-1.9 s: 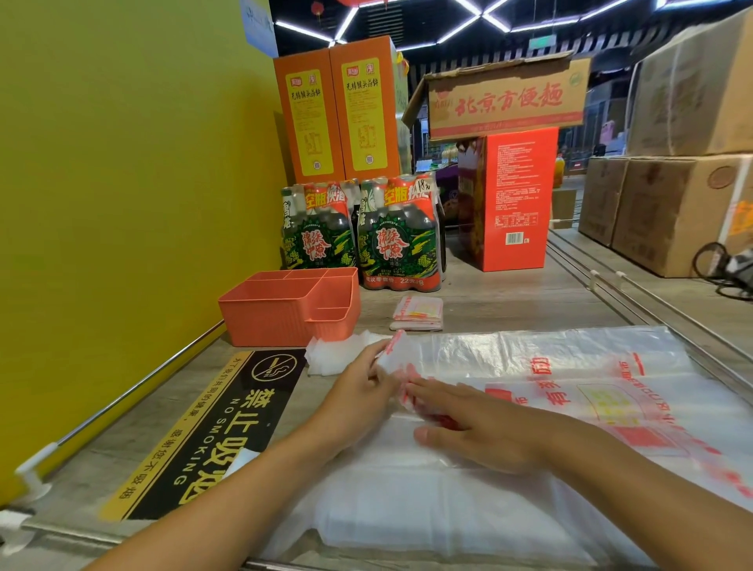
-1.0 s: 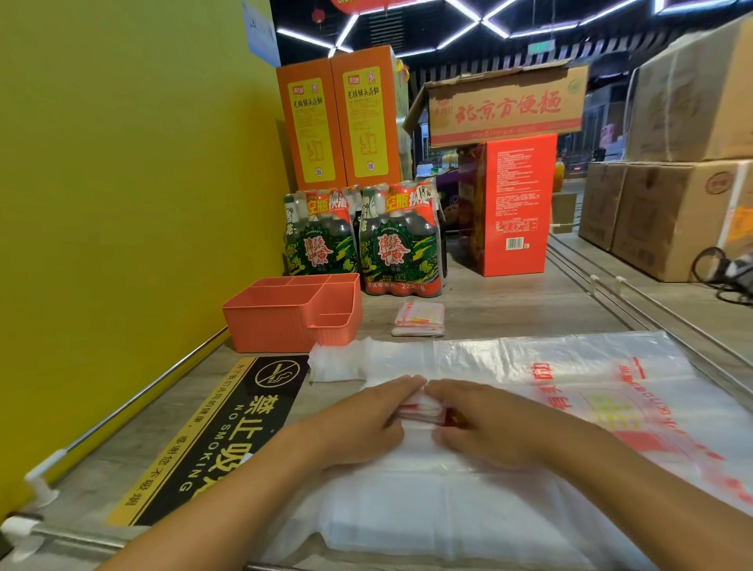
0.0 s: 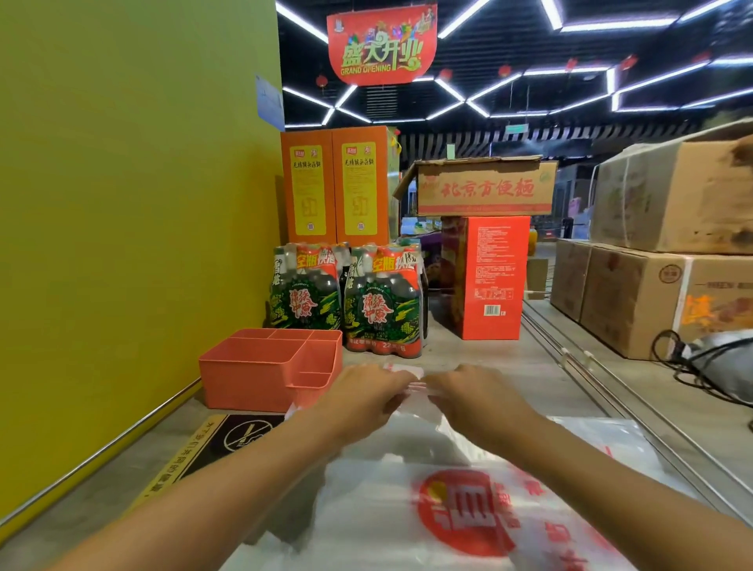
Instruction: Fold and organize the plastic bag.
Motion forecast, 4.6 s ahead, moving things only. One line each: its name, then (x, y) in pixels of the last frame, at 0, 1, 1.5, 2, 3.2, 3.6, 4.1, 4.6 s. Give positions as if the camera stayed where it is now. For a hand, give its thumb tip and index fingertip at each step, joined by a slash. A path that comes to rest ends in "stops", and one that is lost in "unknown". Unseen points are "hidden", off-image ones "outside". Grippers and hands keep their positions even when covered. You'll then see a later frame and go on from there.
white plastic bag with red print: (415, 389) (400, 381) (399, 378) (396, 382) (403, 385) (403, 387) (407, 379) (407, 379)
left hand: (397, 388)/(410, 381) (394, 391)/(395, 367) (397, 384)/(391, 363) (404, 404)/(405, 363) (399, 402)/(398, 369) (401, 403)/(399, 373) (403, 385)/(400, 342) (403, 568)/(427, 505)
right hand: (429, 388)/(419, 377) (405, 394)/(406, 384) (408, 388)/(402, 368) (410, 391)/(399, 371) (401, 405)/(408, 373) (402, 405)/(409, 394) (420, 381)/(422, 343) outside/(460, 510)

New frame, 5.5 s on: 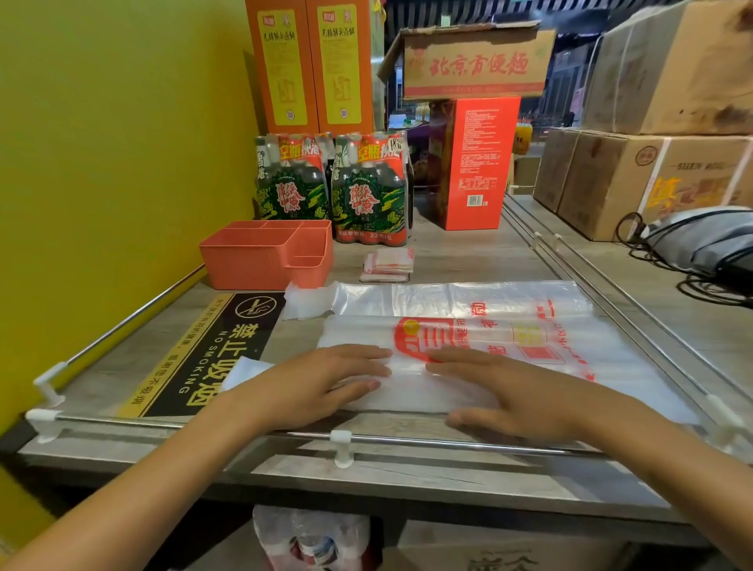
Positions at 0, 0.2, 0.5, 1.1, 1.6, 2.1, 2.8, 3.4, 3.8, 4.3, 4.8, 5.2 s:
white plastic bag with red print: (459, 341) (457, 344) (438, 343) (427, 335) (441, 337) (435, 343) (449, 343) (438, 341) (433, 351) (433, 350) (433, 320) (433, 331)
left hand: (375, 384)/(394, 371) (361, 379)/(384, 367) (311, 375)/(345, 356) (297, 317)/(320, 288) (393, 376)/(413, 348) (378, 359)/(394, 354) (377, 310)/(391, 279) (398, 337)/(407, 304) (403, 369)/(415, 324) (345, 332)/(363, 325) (331, 297)/(348, 277) (394, 348)/(387, 309)
right hand: (449, 414)/(426, 359) (479, 389)/(449, 374) (547, 383)/(523, 371) (545, 360)/(522, 291) (496, 380)/(468, 352) (502, 361)/(474, 344) (511, 317)/(498, 280) (498, 335)/(480, 302) (486, 373)/(465, 325) (527, 336)/(511, 328) (519, 302)/(503, 268) (385, 352)/(384, 313)

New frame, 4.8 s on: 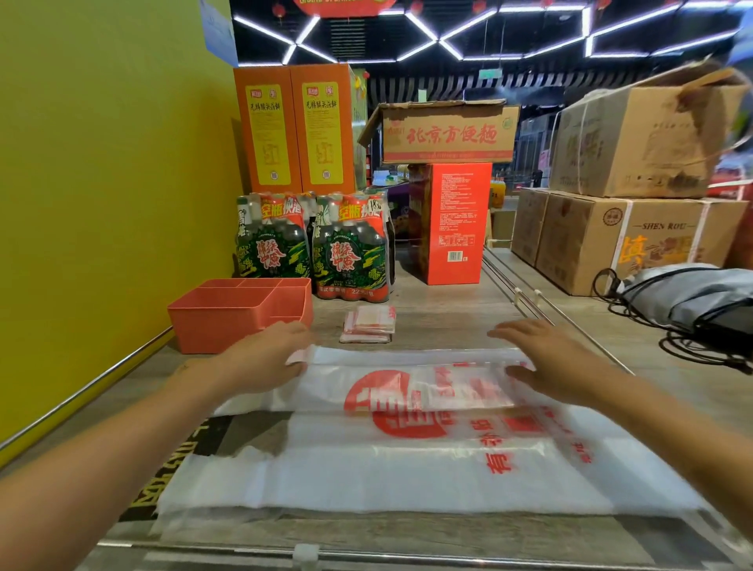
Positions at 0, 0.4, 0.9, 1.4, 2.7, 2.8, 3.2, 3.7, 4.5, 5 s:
white plastic bag with red print: (418, 380) (417, 393) (414, 401) (429, 400) (402, 402) (403, 401) (420, 402) (428, 397) (430, 401) (436, 395)
left hand: (305, 366)/(325, 343) (372, 428)/(366, 378) (367, 430)/(361, 388) (371, 429)/(367, 387) (245, 374)/(268, 361) (260, 364)/(282, 350) (328, 400)/(340, 371) (326, 408)/(341, 397) (315, 372)/(302, 360) (339, 368)/(345, 368)
right hand: (505, 369)/(486, 332) (363, 433)/(362, 384) (407, 425)/(420, 386) (512, 416)/(510, 389) (382, 417)/(374, 405) (379, 418)/(371, 396) (377, 424)/(368, 397) (354, 428)/(347, 391) (352, 430)/(344, 393) (356, 429)/(350, 386)

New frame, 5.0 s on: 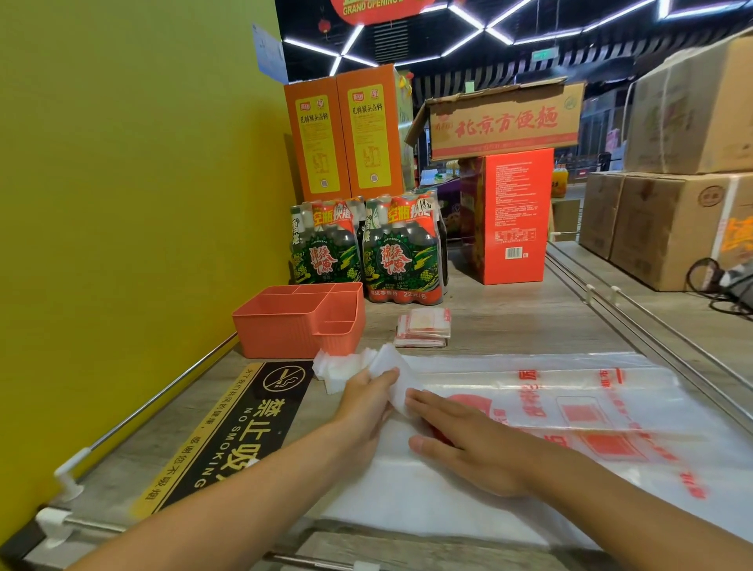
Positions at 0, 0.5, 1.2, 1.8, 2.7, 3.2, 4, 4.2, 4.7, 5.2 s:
white plastic bag with red print: (500, 406) (445, 401) (441, 406) (432, 407) (404, 398) (430, 409) (416, 410) (416, 393) (405, 389) (442, 408)
left hand: (394, 375)/(400, 375) (339, 363)/(348, 353) (413, 420)/(409, 383) (385, 409)/(388, 380) (353, 359)/(360, 337) (425, 427)/(420, 383) (403, 418)/(379, 375) (404, 391)/(383, 345) (366, 361)/(363, 344) (444, 432)/(442, 386)
right hand: (414, 440)/(406, 394) (421, 433)/(412, 391) (418, 441)/(409, 407) (416, 442)/(414, 400) (423, 441)/(416, 399) (442, 432)/(439, 383) (427, 446)/(421, 400) (427, 447)/(424, 395) (439, 445)/(434, 399) (473, 408)/(462, 372)

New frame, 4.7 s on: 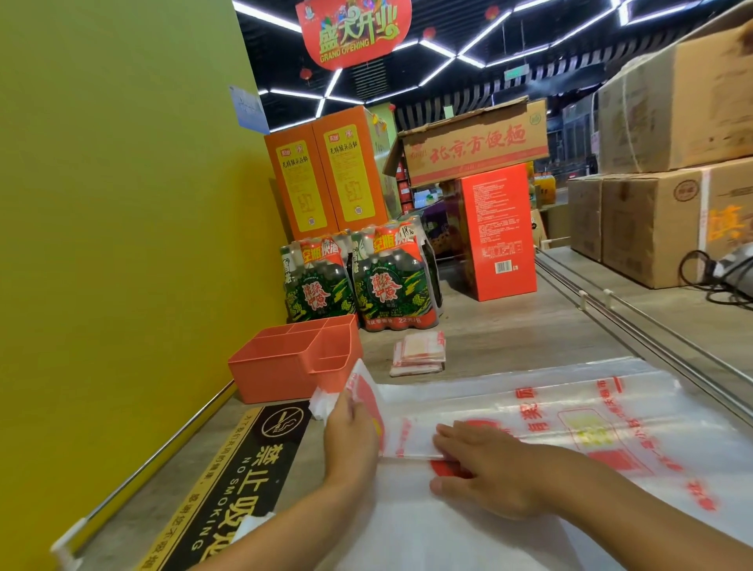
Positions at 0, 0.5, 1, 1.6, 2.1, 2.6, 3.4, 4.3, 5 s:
white plastic bag with red print: (394, 424) (434, 439) (426, 443) (427, 392) (500, 340) (497, 356) stops
left hand: (356, 397)/(353, 379) (441, 464)/(436, 415) (422, 474)/(423, 423) (411, 397)/(429, 379) (476, 335)/(499, 320) (488, 371)/(484, 349) (496, 369)/(487, 346) outside/(482, 481) (444, 516)/(476, 497)
right hand: (433, 480)/(429, 429) (467, 436)/(454, 398) (422, 488)/(425, 433) (453, 387)/(441, 385) (520, 335)/(510, 336) (515, 362)/(500, 349) (506, 365)/(500, 352) outside/(497, 496) (531, 515)/(502, 495)

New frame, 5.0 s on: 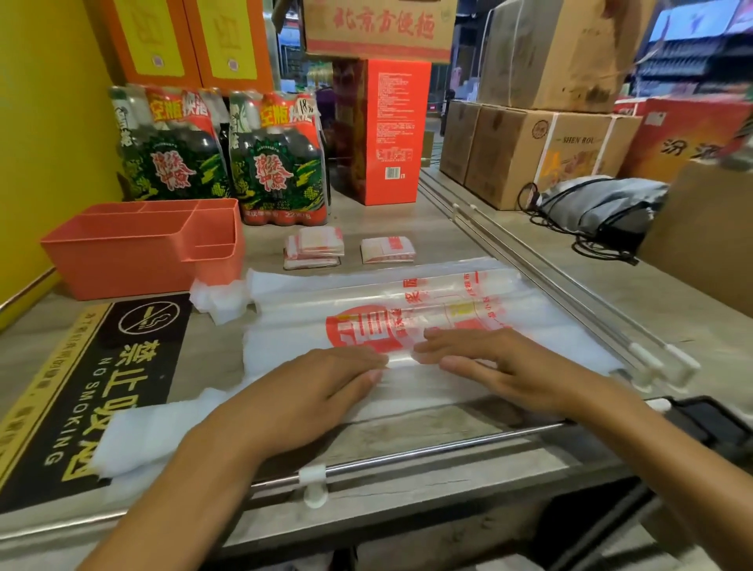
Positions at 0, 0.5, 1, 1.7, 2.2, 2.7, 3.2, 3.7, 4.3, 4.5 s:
white plastic bag with red print: (406, 332) (404, 332) (383, 327) (408, 236) (395, 281) (383, 337) (383, 343) (401, 340) (398, 342) (390, 339)
left hand: (379, 372)/(397, 358) (379, 373)/(391, 347) (303, 362)/(355, 323) (233, 84)/(324, 35) (257, 162)/(320, 121) (334, 333)/(333, 298) (363, 343)/(367, 320) (388, 413)/(388, 348) (297, 396)/(325, 374) (272, 374)/(300, 344)
right hand: (445, 362)/(417, 354) (448, 355)/(432, 345) (478, 353)/(452, 327) outside/(706, 37) (563, 160)/(534, 132) (472, 317)/(446, 293) (448, 323)/(429, 305) (507, 386)/(463, 336) (512, 365)/(487, 361) (528, 341)/(504, 328)

